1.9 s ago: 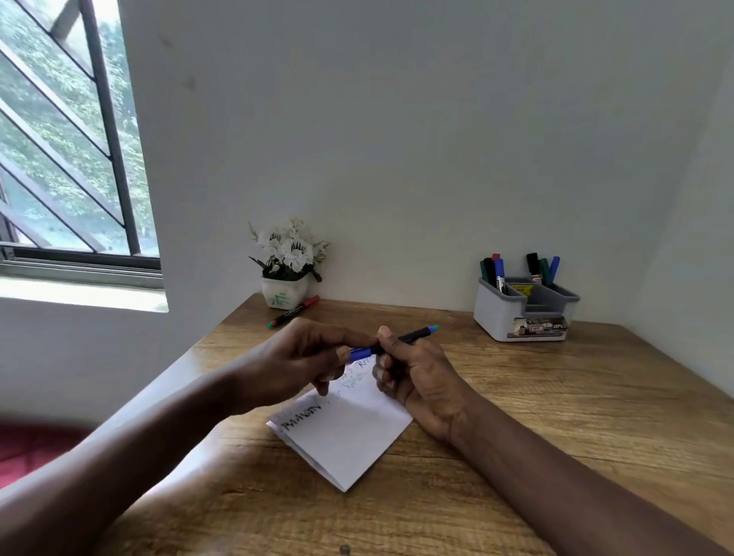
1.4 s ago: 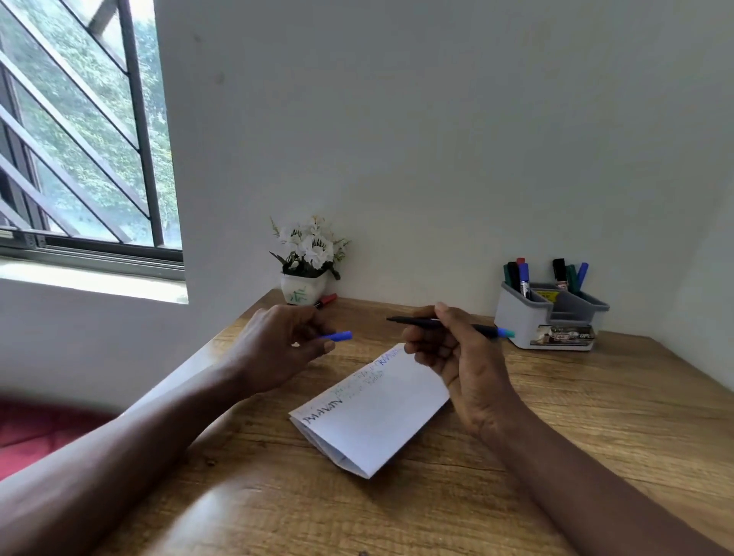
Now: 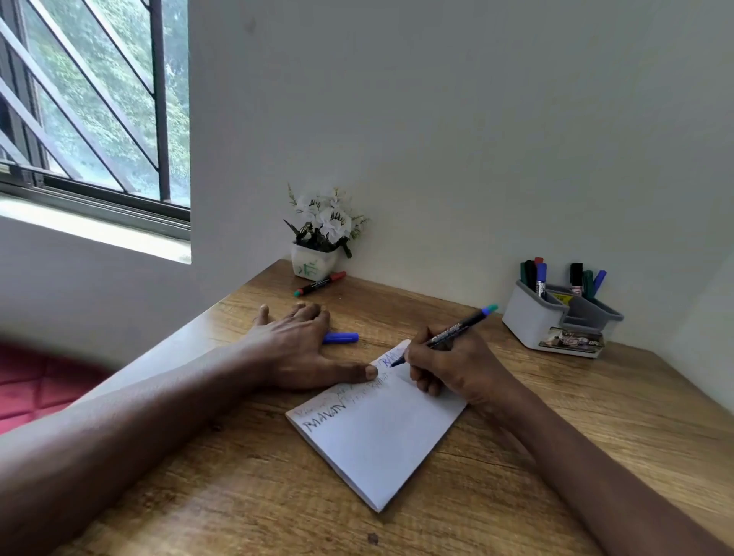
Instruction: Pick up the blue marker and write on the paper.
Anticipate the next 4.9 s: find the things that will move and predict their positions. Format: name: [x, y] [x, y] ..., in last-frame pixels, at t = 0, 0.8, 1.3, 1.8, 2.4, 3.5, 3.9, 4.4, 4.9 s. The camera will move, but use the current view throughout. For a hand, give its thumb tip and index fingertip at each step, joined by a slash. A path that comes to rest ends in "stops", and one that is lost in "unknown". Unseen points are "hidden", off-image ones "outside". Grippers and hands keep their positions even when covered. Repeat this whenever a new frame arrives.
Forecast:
black marker with blue band: [447, 335] [446, 333] [451, 329] [447, 331] [449, 332] [457, 330] [454, 331] [473, 333] [458, 339]
blue marker cap: [341, 338] [341, 338] [341, 338] [341, 338] [341, 338] [341, 338] [341, 338] [342, 337] [370, 333]
left hand: [372, 366]/[328, 311] [373, 367]/[333, 321] [373, 366]/[334, 318] [372, 367]/[333, 319] [370, 368]/[333, 318] [373, 367]/[334, 321] [372, 365]/[334, 321] [353, 338]/[349, 323] [371, 338]/[375, 332]
right hand: [406, 353]/[410, 361] [406, 349]/[413, 361] [412, 342]/[420, 357] [407, 343]/[416, 360] [409, 344]/[416, 357] [414, 341]/[422, 355] [411, 342]/[420, 355] [431, 332]/[418, 330] [425, 329]/[420, 327]

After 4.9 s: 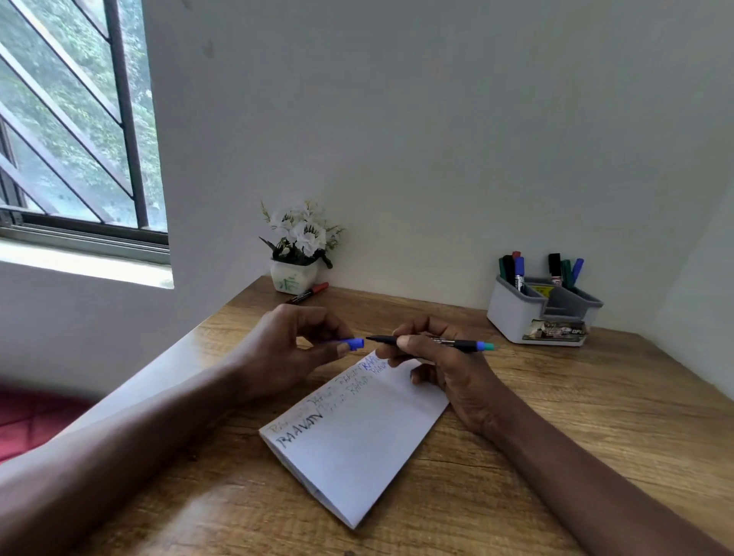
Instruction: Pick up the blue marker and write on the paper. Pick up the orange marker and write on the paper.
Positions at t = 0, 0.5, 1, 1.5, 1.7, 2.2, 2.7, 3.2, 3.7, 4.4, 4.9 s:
black marker with blue band: [432, 343] [427, 340] [415, 335] [440, 306] [463, 317] [606, 243] [591, 270] [566, 283] stops
blue marker cap: [347, 344] [350, 340] [360, 343] [412, 281] [466, 271] [643, 207] [605, 242] [566, 268] stops
black marker with orange band: [304, 296] [304, 296] [304, 296] [304, 296] [304, 296] [304, 296] [304, 296] [304, 296] [304, 296] [357, 281] [421, 325]
orange marker cap: [320, 288] [320, 288] [320, 288] [320, 288] [320, 288] [320, 288] [320, 288] [320, 288] [320, 288] [344, 306] [370, 325]
left hand: [348, 349]/[352, 343] [350, 343]/[352, 337] [353, 349]/[356, 343] [350, 347]/[347, 315] [350, 365]/[342, 330] [354, 363]/[352, 325] [358, 363]/[357, 329] [353, 362]/[358, 325] [358, 362]/[339, 316] [356, 360]/[338, 316] [364, 342]/[375, 327]
right hand: [399, 336]/[395, 334] [398, 335]/[393, 334] [378, 332]/[382, 343] [452, 287]/[416, 279] [464, 295]/[454, 278] [611, 241]/[666, 183] [591, 270]/[612, 224] [593, 267]/[605, 218] [370, 289]/[357, 284] [358, 289]/[361, 276] [415, 301]/[389, 318]

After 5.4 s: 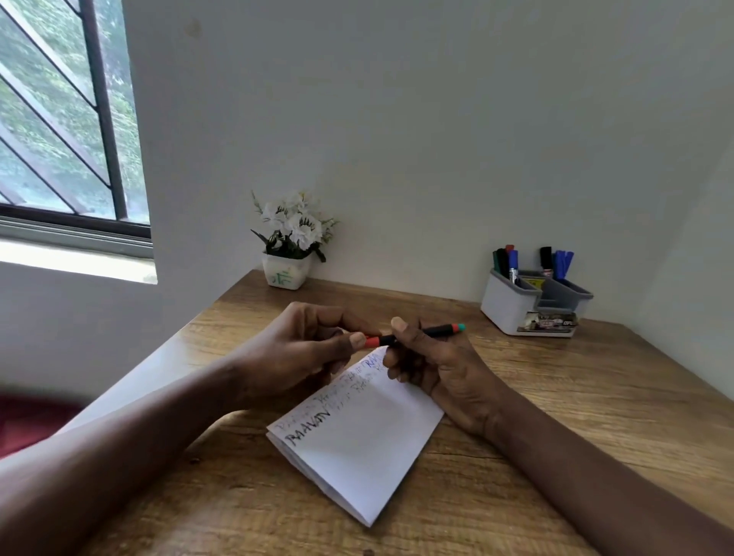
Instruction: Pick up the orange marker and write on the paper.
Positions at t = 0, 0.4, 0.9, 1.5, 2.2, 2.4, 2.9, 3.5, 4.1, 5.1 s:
black marker with orange band: [415, 335] [406, 342] [445, 320] [431, 349] [424, 335] [424, 336] [425, 337] [428, 333] stops
orange marker cap: [367, 343] [352, 349] [333, 337] [335, 347] [336, 357] stops
left hand: [364, 341]/[376, 340] [349, 343]/[377, 341] [335, 340]/[332, 335] [351, 347]/[320, 316] [353, 370]/[324, 319] stops
right hand: [391, 321]/[383, 338] [392, 330]/[391, 345] [429, 302]/[402, 310] [392, 327]/[381, 343] [387, 357]/[392, 363] [381, 358]/[394, 366] [384, 357]/[396, 367] [387, 355]/[400, 363] [387, 353]/[399, 362] [391, 346]/[403, 356]

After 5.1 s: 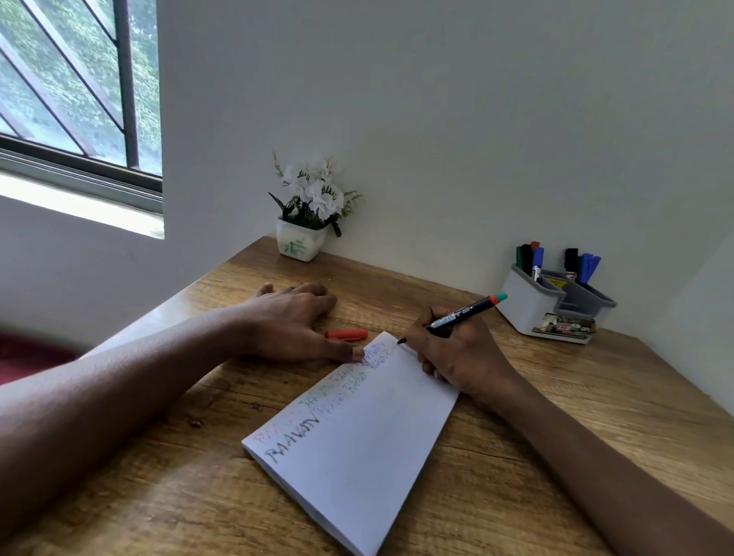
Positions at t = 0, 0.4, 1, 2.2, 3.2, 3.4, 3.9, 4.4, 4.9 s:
black marker with orange band: [454, 318] [453, 317] [460, 326] [434, 325] [555, 282] [592, 248] [536, 274] [542, 271] [542, 271]
orange marker cap: [346, 335] [346, 335] [357, 329] [375, 326] [567, 240] [621, 212] [539, 255] [545, 254] [545, 254]
folded white paper: [357, 436] [357, 436] [357, 436] [357, 436] [357, 436] [357, 436] [357, 436] [307, 426] [424, 412]
left hand: [362, 350]/[337, 295] [362, 348]/[336, 296] [369, 327]/[357, 320] [372, 330]/[375, 325] [362, 331]/[358, 311] [363, 330]/[360, 309] [365, 329]/[362, 303] [354, 280]/[341, 296] [391, 408]/[379, 357]
right hand: [405, 330]/[417, 342] [402, 328]/[414, 342] [428, 308]/[397, 304] [397, 318]/[399, 330] [554, 268]/[577, 233] [588, 244]/[642, 187] [530, 271]/[538, 244] [398, 380]/[394, 317] [429, 419]/[439, 375]

